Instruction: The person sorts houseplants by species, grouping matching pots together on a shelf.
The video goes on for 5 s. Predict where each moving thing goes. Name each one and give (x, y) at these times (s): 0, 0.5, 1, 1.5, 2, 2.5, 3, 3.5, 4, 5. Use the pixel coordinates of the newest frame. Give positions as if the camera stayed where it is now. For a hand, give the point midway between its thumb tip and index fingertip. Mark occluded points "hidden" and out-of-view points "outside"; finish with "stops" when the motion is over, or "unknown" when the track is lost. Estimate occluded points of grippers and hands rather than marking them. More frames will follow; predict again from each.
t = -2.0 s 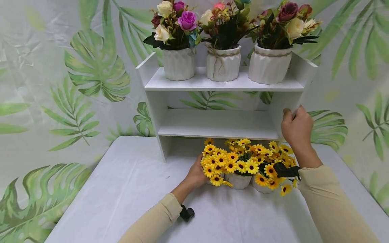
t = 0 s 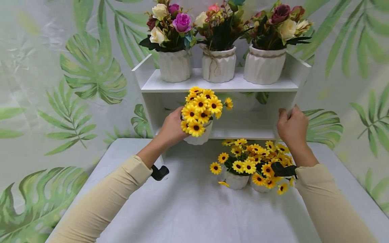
white pot of yellow sunflowers: (201, 117) (215, 113) (228, 111) (239, 110) (249, 111) (253, 111) stops
left hand: (197, 117) (214, 111) (227, 105) (236, 104) (245, 109) (250, 110) (253, 113) (232, 119) (206, 143) (230, 173)

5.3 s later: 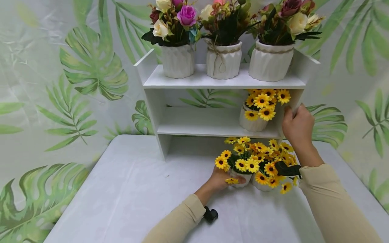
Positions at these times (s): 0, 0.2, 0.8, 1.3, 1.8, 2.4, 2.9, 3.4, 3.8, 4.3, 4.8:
white pot of spreading yellow sunflowers: (241, 164) (241, 164) (241, 164) (220, 166) (203, 141) (205, 117) (208, 111) (214, 108) (222, 106) stops
left hand: (246, 169) (247, 168) (244, 167) (225, 168) (205, 148) (207, 120) (212, 113) (221, 105) (223, 103) (222, 104) (220, 112)

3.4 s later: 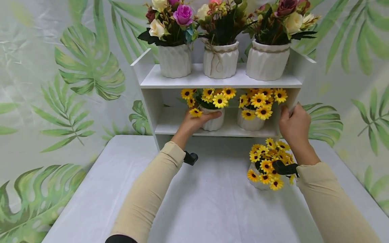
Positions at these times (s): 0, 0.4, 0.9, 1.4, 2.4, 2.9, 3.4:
white pot of spreading yellow sunflowers: (211, 108) (220, 106) stops
left hand: (218, 104) (220, 103) (220, 104) (217, 111) (231, 156) (253, 174) (261, 169)

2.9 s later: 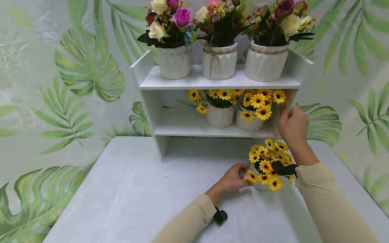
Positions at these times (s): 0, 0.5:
left hand: (252, 175) (261, 169)

